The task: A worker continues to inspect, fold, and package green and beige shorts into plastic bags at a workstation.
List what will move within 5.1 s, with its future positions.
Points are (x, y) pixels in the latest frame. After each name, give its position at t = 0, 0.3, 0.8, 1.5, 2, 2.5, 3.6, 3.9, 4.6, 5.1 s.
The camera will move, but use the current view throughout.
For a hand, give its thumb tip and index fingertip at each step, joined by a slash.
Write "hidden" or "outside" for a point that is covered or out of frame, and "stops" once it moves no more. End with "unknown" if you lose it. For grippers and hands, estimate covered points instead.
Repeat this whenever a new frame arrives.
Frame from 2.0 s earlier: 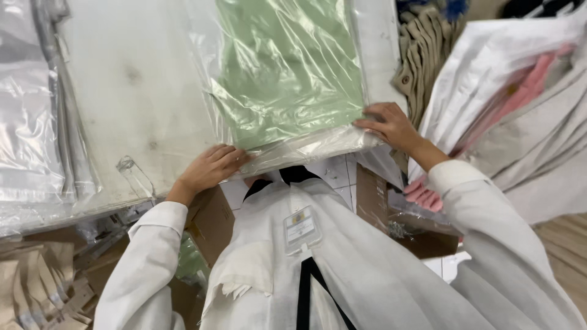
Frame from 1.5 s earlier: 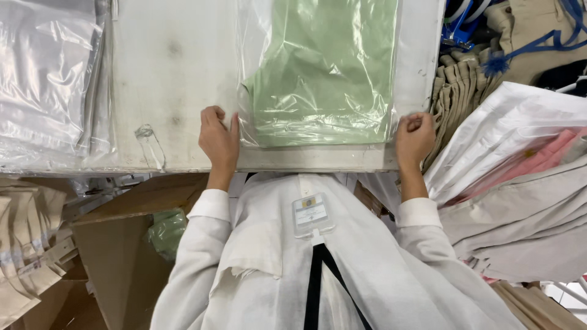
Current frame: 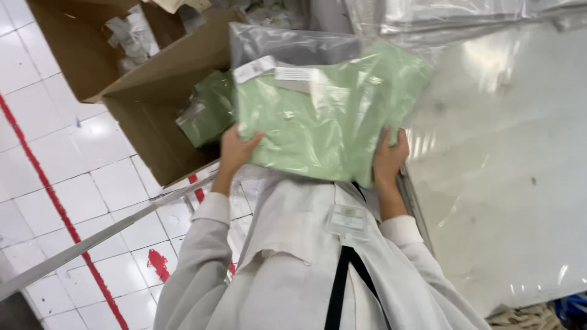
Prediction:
green shorts in clear plastic bag: (330, 115) (209, 101) (249, 101) stops
light beige shorts with tags: outside outside outside outside outside (433, 181) (435, 174) (434, 174) (431, 173) (390, 230)
left hand: (264, 137)/(252, 137) (162, 122)/(125, 116) unknown
right hand: (388, 130)/(391, 133) (267, 101)/(281, 87) unknown

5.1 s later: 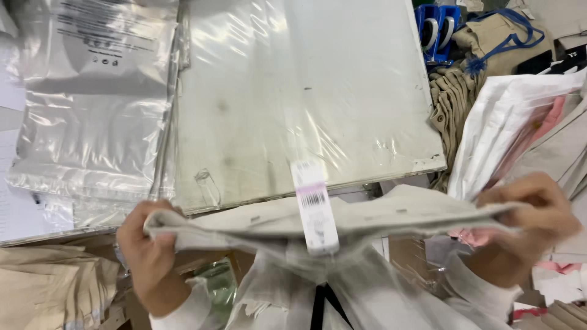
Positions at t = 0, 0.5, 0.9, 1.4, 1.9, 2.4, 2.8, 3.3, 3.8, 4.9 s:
light beige shorts with tags: (326, 229) (295, 285) (285, 256) (288, 259) (294, 268) (280, 278) (288, 273) (266, 259) (276, 262) (297, 113)
left hand: (170, 238)/(177, 229) (156, 299)/(146, 299) (277, 320)/(271, 324) outside/(276, 301) (234, 272)/(225, 272) (210, 294)/(207, 281) (249, 268)/(248, 267) (131, 269)/(104, 270) outside/(233, 291) (230, 121)/(213, 128)
right hand: (474, 233)/(501, 219) (450, 228)/(477, 233) (283, 321)/(322, 300) (300, 315)/(314, 302) (337, 309)/(347, 291) (331, 290)/(338, 279) (313, 289)/(320, 280) (299, 281)/(307, 273) (309, 285)/(316, 272) (384, 122)/(382, 116)

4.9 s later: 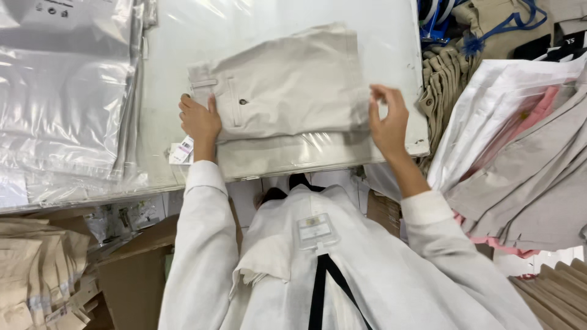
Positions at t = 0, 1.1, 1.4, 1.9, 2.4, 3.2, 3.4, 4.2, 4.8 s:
light beige shorts with tags: (280, 87) (280, 97) (330, 53) (285, 57) (289, 70) (302, 62) stops
clear plastic bag with printed warning: (60, 69) (60, 69) (60, 69) (60, 69) (60, 69) (60, 69) (50, 53) (58, 59) outside
left hand: (204, 93)/(185, 99) (176, 55)/(183, 55) outside (186, 2)/outside (252, 128)/(253, 125) (144, 151)/(125, 145) (78, 157)/(54, 155) (50, 146)/(29, 136) outside
right hand: (372, 104)/(371, 97) (381, 105)/(374, 136) (463, 87)/(446, 124) (320, 157)/(318, 157) (346, 70)/(360, 81) (182, 94)/(180, 79) (40, 149)/(35, 122) (23, 125)/(18, 121) unknown

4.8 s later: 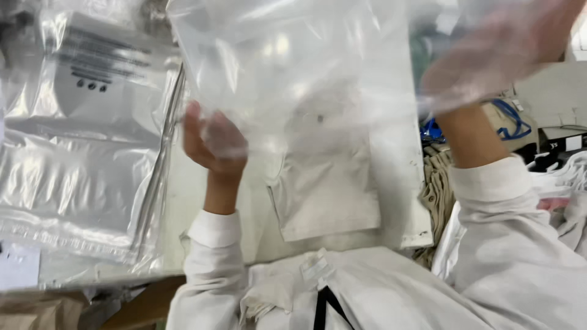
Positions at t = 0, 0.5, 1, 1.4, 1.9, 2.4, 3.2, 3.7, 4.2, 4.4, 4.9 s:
light beige shorts with tags: (326, 170) (321, 169) (331, 187) (315, 165) (315, 165) (329, 121) (338, 149) (348, 151) (355, 171) (348, 174) (353, 171)
clear plastic bag with printed warning: (312, 69) (353, 7) (351, 24) (327, 9) (343, 22) (326, 16) (353, 121) (369, 151) (366, 188) (357, 196) (364, 194)
left hand: (214, 110)/(200, 88) (307, 25)/outside (301, 28)/outside (265, 119)/(266, 96) (269, 145)/(277, 125) (288, 178)/(280, 150) (305, 241)/(293, 224) (313, 240)/(299, 224) (322, 259)/(307, 246) (320, 252)/(313, 253) (317, 250)/(312, 253)

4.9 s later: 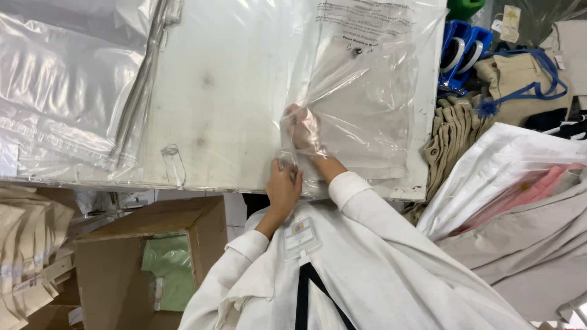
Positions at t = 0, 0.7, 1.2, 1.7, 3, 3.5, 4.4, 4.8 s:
light beige shorts with tags: (356, 101) (370, 88) (367, 81) (354, 109) (354, 109) (354, 109) (359, 105) (350, 137)
clear plastic bag with printed warning: (358, 87) (369, 79) (368, 75) (368, 95) (348, 125) (350, 116) (362, 96) (360, 122)
left hand: (301, 174)/(295, 177) (292, 171)/(308, 159) (303, 171)/(314, 165) (283, 178)/(298, 174) (266, 188)/(272, 196) (276, 179)/(291, 172) (293, 154)/(278, 142) (236, 162)/(226, 152)
right hand: (285, 121)/(284, 115) (332, 106)/(351, 86) (354, 89)/(372, 74) (401, 199)/(400, 214) (325, 248)/(329, 245) (392, 207)/(395, 194) (369, 177)/(385, 164) (379, 154)/(374, 133)

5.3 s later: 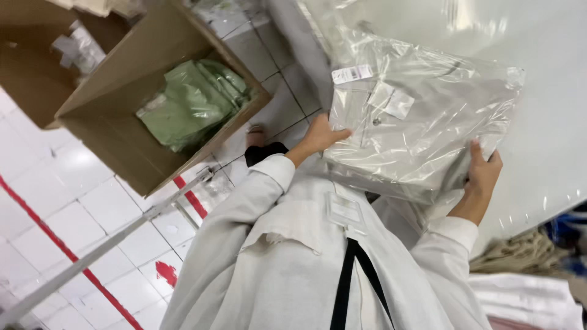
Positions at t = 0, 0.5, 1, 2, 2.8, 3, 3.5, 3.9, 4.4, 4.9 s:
light beige shorts with tags: (417, 124) (192, 97) (166, 81) hidden hidden hidden hidden hidden hidden hidden
clear plastic bag with printed warning: (417, 119) (185, 89) (167, 78) hidden hidden hidden hidden hidden hidden hidden
light beige shorts with tags: hidden hidden hidden outside (497, 149) (502, 144) (500, 141) (506, 141) (507, 142) (535, 139)
left hand: (347, 135)/(339, 123) (203, 123)/(216, 132) (193, 133)/(195, 135) (492, 148)/(487, 151) (471, 119)/(501, 108) (489, 118)/(504, 111) (535, 109)/(522, 112) (540, 107)/(519, 119) (524, 123)/(507, 132) (567, 96)/(557, 109)
right hand: (472, 144)/(474, 146) (131, 62)/(128, 61) (232, 112)/(231, 103) outside (546, 147)/(577, 158) (547, 135)/(557, 123) (542, 127)/(546, 114) (534, 117)/(539, 116) (572, 112)/(568, 111) (556, 125)/(562, 124)

